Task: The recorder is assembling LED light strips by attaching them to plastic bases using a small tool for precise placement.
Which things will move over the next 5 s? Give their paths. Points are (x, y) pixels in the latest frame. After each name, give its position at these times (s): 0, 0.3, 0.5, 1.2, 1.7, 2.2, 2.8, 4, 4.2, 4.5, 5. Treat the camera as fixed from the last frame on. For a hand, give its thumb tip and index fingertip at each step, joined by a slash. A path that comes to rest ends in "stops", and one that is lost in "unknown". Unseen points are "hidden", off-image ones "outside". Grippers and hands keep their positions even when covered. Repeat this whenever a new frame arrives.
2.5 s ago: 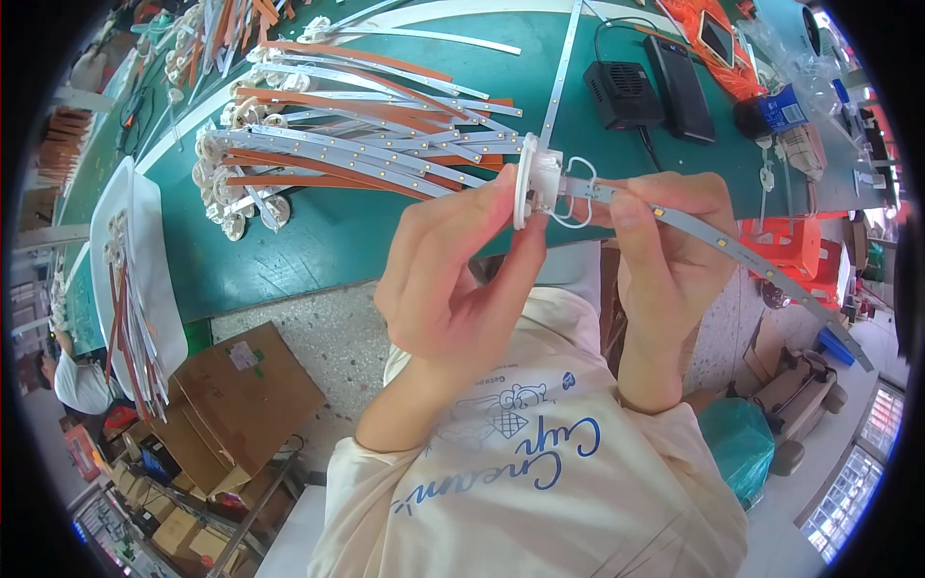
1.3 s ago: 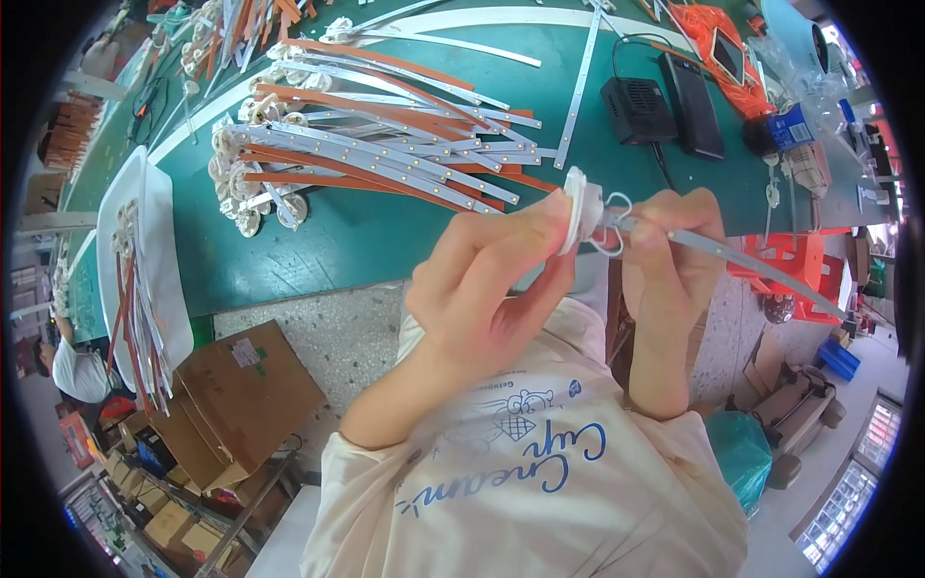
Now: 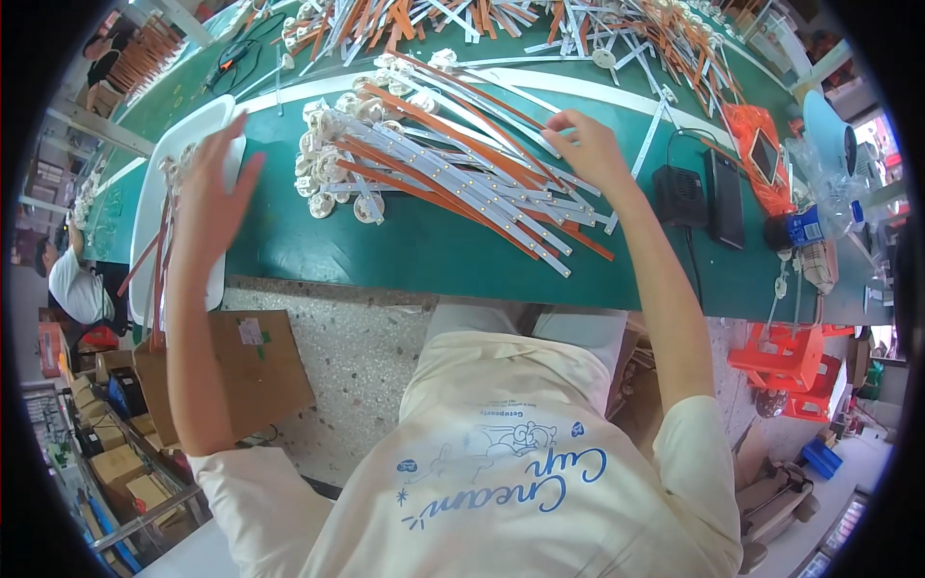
LED strip with round white base: hidden (485, 101) (503, 82) (675, 159) (704, 239) (686, 294) (649, 275) (747, 268) (728, 255) (731, 249) (744, 261)
left hand: (252, 157)/(242, 111) (330, 180)/(322, 135) (337, 192)/(329, 153) (536, 163)/(521, 142) (604, 264)/(595, 237) (573, 264)/(574, 234) (578, 265)/(596, 235) (601, 237)/(594, 186) (594, 239)/(585, 189) (576, 239)/(565, 188) (576, 243)/(563, 187)
right hand: (543, 139)/(548, 129) (525, 135)/(533, 124) (546, 97)/(549, 96) (763, 170)/(749, 137) (672, 205)/(639, 221) (619, 263)/(619, 244) (620, 282)/(638, 247) (653, 238)/(661, 227) (648, 239)/(657, 226) (634, 231)/(642, 215) (641, 239)/(647, 220)

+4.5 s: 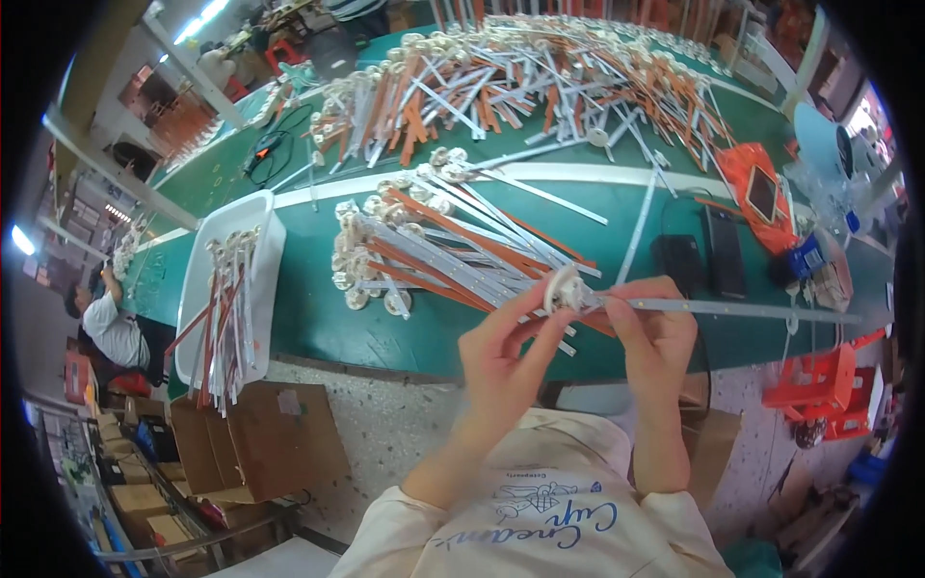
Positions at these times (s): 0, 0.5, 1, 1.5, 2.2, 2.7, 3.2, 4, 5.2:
LED strip with round white base: (701, 306) (711, 316) (710, 334) (665, 321) (587, 377) (201, 288) hidden hidden hidden
LED strip with round white base: hidden hidden hidden hidden hidden hidden hidden (553, 254) (709, 356)
left hand: (563, 319)/(550, 277) (559, 323)/(545, 280) (567, 334)/(553, 300) (579, 317)/(559, 272) (572, 363)/(562, 320) (199, 311)/(194, 292) (364, 327)/(352, 298) (437, 291)/(417, 251) (568, 337)/(569, 322)
right hand: (611, 306)/(618, 290) (613, 313)/(618, 296) (611, 326)/(619, 309) (601, 294)/(604, 286) (559, 301)/(542, 282) (586, 297)/(582, 276) (548, 235)/(563, 208) (650, 289)/(645, 266) (629, 327)/(632, 317)

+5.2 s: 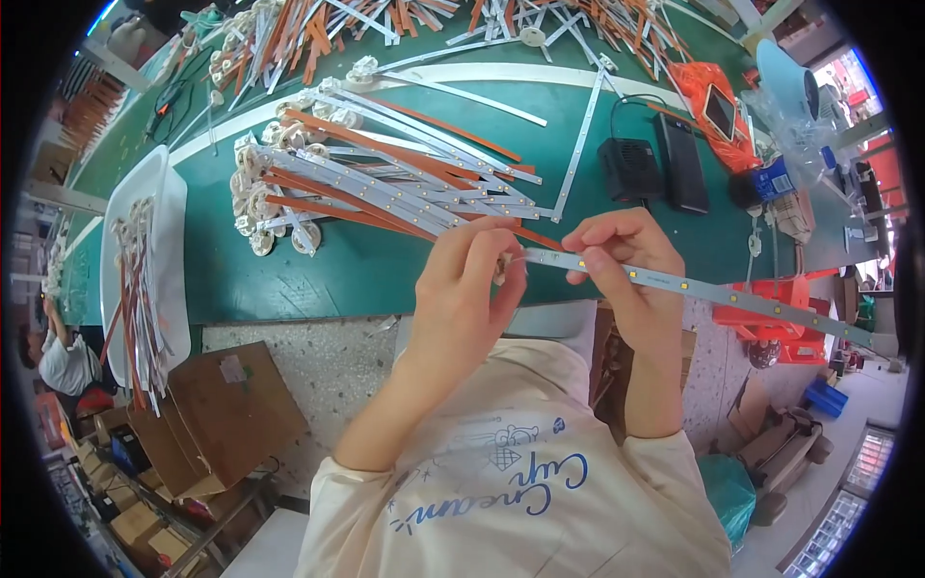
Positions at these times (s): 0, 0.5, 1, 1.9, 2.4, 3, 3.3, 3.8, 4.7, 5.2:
LED strip with round white base: (694, 288) (664, 288) (657, 286) (649, 307) (515, 305) (92, 256) hidden hidden hidden hidden
LED strip with round white base: (441, 124) (441, 124) (441, 124) (441, 124) (441, 124) (404, 112) (445, 98) (590, 121) (681, 248) (679, 290)
left hand: (510, 262)/(510, 244) (512, 261)/(530, 232) (514, 260)/(501, 216) (521, 284)/(512, 242) (506, 297)/(479, 244) (94, 275)/(89, 256) (155, 214)/(136, 179) (485, 172)/(472, 166) (543, 273)/(538, 233) (527, 269)/(552, 229)
right hand: (591, 250)/(594, 236) (573, 242)/(573, 223) (553, 260)/(558, 238) (558, 274)/(569, 263) (467, 224)/(454, 212) (473, 148)/(470, 138) (522, 119)/(523, 110) (689, 181)/(674, 139) (659, 223)/(625, 214) (640, 252)/(634, 236)

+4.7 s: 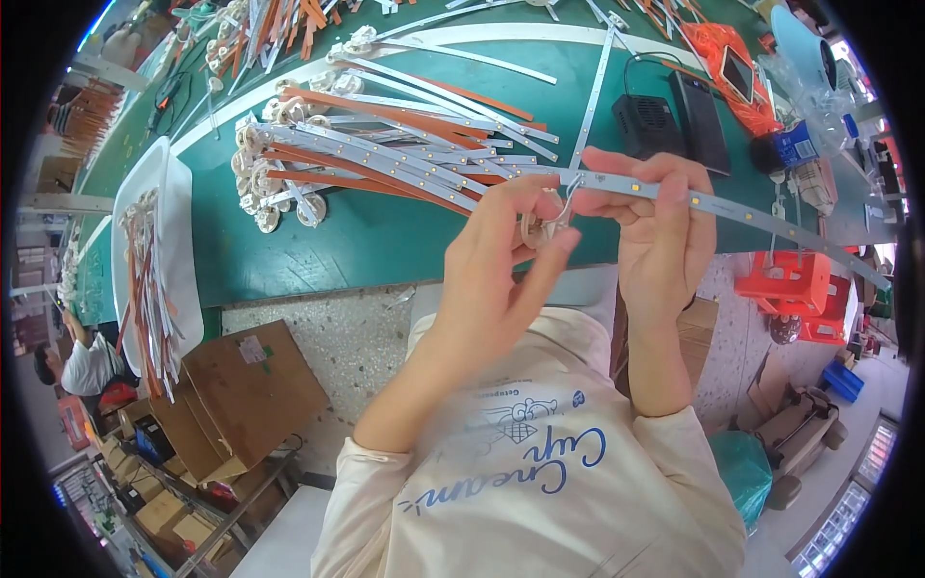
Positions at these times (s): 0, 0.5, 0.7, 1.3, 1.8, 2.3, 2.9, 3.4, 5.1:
LED strip with round white base: (708, 204) (707, 251) (701, 218) (709, 219) (705, 232) (537, 273) (147, 274) hidden hidden
LED strip with round white base: (470, 58) (470, 58) (470, 58) (470, 58) (470, 58) (470, 58) (457, 61) (660, 49) (731, 194)
left hand: (558, 233)/(552, 189) (541, 229)/(566, 183) (536, 220)/(555, 173) (556, 233)/(531, 165) (552, 232)/(531, 181) (554, 256)/(514, 200) (132, 234)/(126, 222) (484, 117)/(464, 49) (569, 195)/(566, 160)
right hand: (682, 176)/(646, 167) (664, 207)/(657, 191) (636, 197)/(642, 183) (611, 203)/(631, 193) (599, 215)/(619, 206) (505, 182)/(479, 161) (527, 78)/(522, 62) (764, 50)/(753, 31) (640, 176)/(659, 159)

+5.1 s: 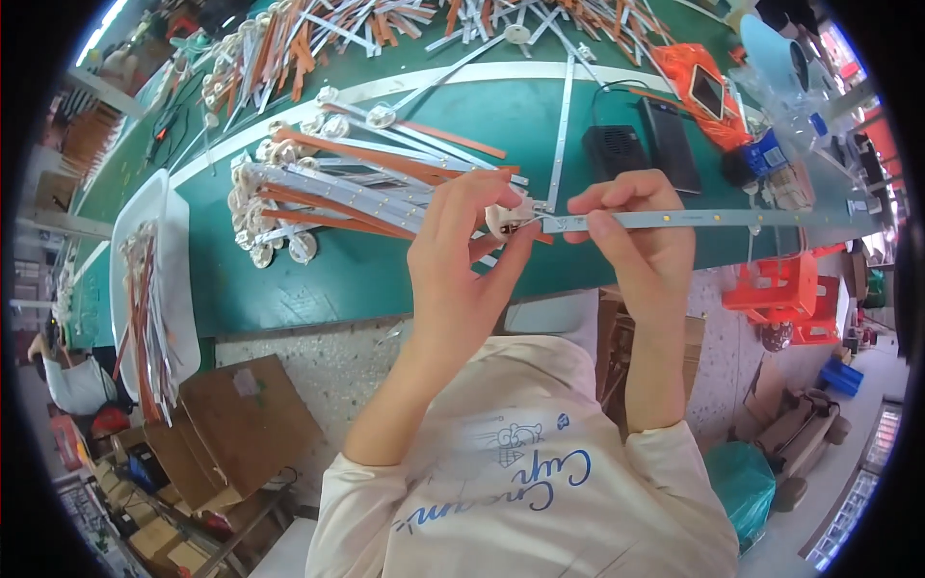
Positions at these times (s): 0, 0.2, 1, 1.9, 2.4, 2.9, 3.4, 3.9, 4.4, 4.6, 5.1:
LED strip with round white base: (679, 218) (648, 234) (661, 259) (663, 270) (644, 296) (644, 281) (641, 283) (644, 278) (631, 291) (631, 296) (624, 272)
left hand: (529, 234)/(523, 202) (502, 237)/(515, 218) (526, 248)/(519, 210) (517, 253)/(493, 207) (523, 278)/(517, 225) (525, 283)/(514, 254) (531, 293)/(522, 270) (532, 294)/(523, 272) (519, 296)/(518, 281) (526, 298)/(519, 276) (521, 279)/(508, 232)
right hand: (590, 212)/(609, 193) (590, 227)/(599, 217) (580, 239)/(586, 209) (576, 244)/(590, 225) (575, 275)/(587, 263) (584, 269)/(591, 254) (591, 278)/(602, 263) (590, 271)/(604, 259) (582, 277)/(593, 268) (581, 278)/(594, 272) (566, 253)/(580, 250)

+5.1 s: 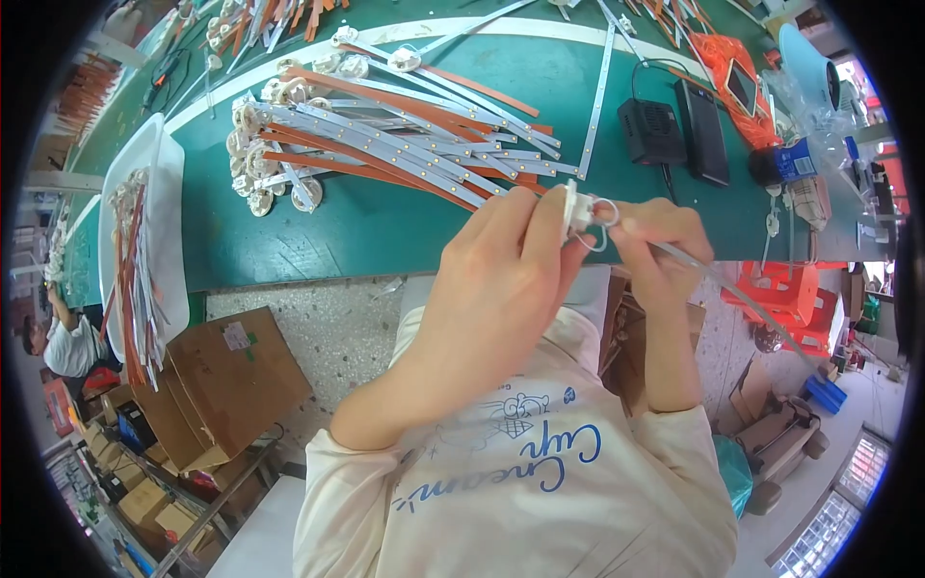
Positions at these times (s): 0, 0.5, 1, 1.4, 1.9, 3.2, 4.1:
LED strip with round white base: (694, 264) (359, 181) (133, 254) hidden hidden hidden hidden
LED strip with round white base: (477, 87) (482, 86) (486, 86) (632, 67) (611, 25) (501, 83) (501, 83)
LED strip with round white base: hidden hidden hidden hidden hidden (712, 237) (700, 259)
left hand: (570, 253)/(565, 200) (354, 228)/(358, 179) (121, 236)/(104, 216) (513, 82)/(502, 3) (557, 105)/(548, 75) (573, 267)/(565, 223) (558, 248)/(526, 178)
right hand: (616, 231)/(634, 231) (477, 123)/(451, 84) (526, 96)/(519, 90) (744, 108)/(733, 86) (709, 84)/(713, 67) (696, 206)/(657, 207) (625, 239)/(639, 219)

